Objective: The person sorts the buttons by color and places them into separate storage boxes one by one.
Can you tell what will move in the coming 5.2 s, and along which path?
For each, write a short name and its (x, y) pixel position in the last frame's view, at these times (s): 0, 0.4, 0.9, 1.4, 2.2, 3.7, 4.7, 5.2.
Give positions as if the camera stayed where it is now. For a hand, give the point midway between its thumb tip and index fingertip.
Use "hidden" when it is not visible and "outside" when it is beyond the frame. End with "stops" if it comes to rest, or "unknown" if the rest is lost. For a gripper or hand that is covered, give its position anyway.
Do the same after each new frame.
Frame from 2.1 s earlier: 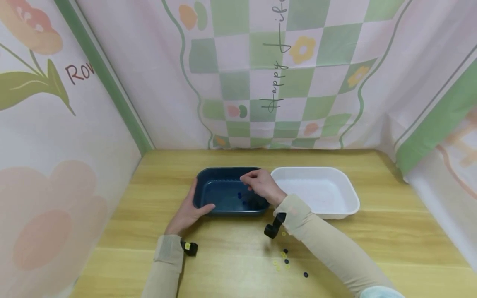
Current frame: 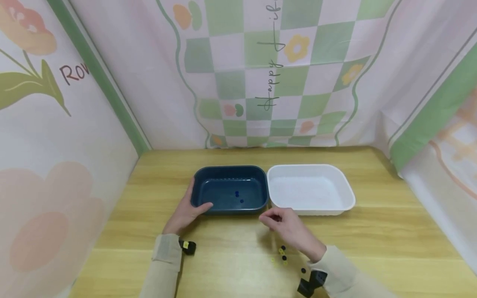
dark blue button: (284, 258) (284, 258) (284, 258) (284, 258) hidden (271, 222) (257, 184) (252, 180)
right hand: (270, 217) (272, 226) (285, 237) (301, 238) (294, 255) (282, 222) (267, 185) (262, 179)

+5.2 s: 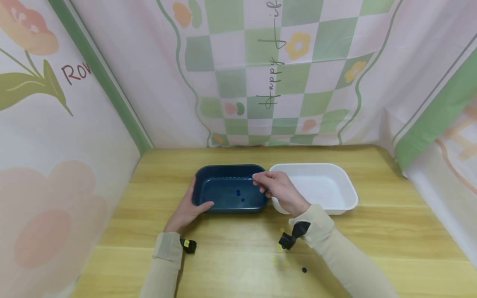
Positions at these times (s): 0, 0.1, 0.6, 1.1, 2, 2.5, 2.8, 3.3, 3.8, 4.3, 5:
right hand: (263, 178) (262, 177) (257, 173) (255, 172) (254, 170) (255, 171) (256, 170) (259, 174) (272, 187) (290, 243) (300, 246)

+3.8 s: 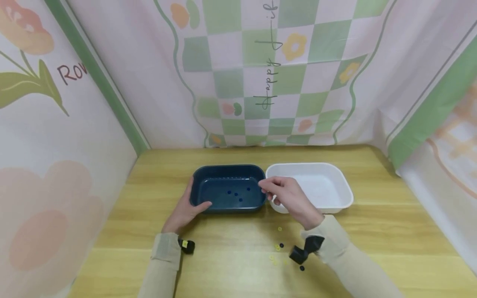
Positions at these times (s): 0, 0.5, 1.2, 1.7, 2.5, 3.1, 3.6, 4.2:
dark blue button: (281, 245) (281, 245) (281, 245) hidden hidden (267, 229) (264, 207) (254, 188)
right hand: (270, 186) (288, 241) (297, 244) (296, 249) (295, 242) (279, 228) (274, 208) (265, 190)

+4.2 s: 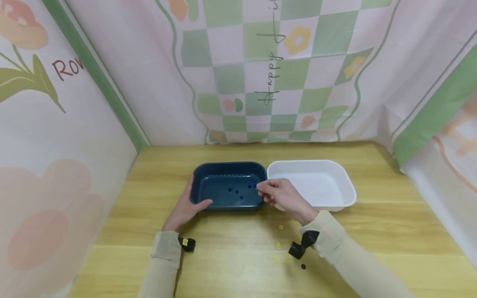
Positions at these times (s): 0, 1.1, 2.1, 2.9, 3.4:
dark blue button: (255, 186) (247, 176) (242, 190) stops
right hand: (267, 189) (258, 175) (254, 174) (262, 173) (277, 169)

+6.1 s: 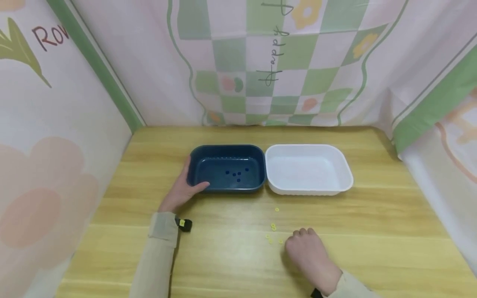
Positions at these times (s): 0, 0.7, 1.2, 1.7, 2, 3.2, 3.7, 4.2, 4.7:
dark blue button: hidden hidden (285, 243) (276, 224) (276, 217) (263, 196) (262, 188) (259, 181) (253, 172)
right hand: (309, 249) (310, 246) (299, 245) (289, 226) (288, 219) (275, 198) (273, 190) (270, 183) (264, 174)

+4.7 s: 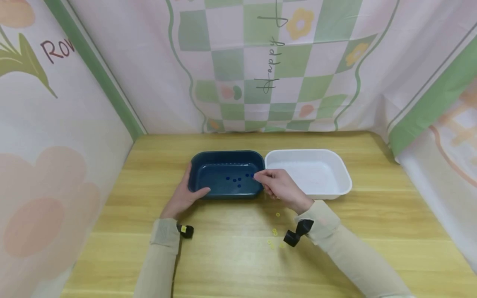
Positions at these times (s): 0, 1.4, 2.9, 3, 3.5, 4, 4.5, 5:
dark blue button: (253, 176) (246, 164) (240, 164) (240, 164) (239, 164) (240, 164) (238, 177) (238, 177)
right hand: (264, 178) (257, 163) (250, 162) (250, 162) (250, 161) (250, 161) (252, 163) (260, 176)

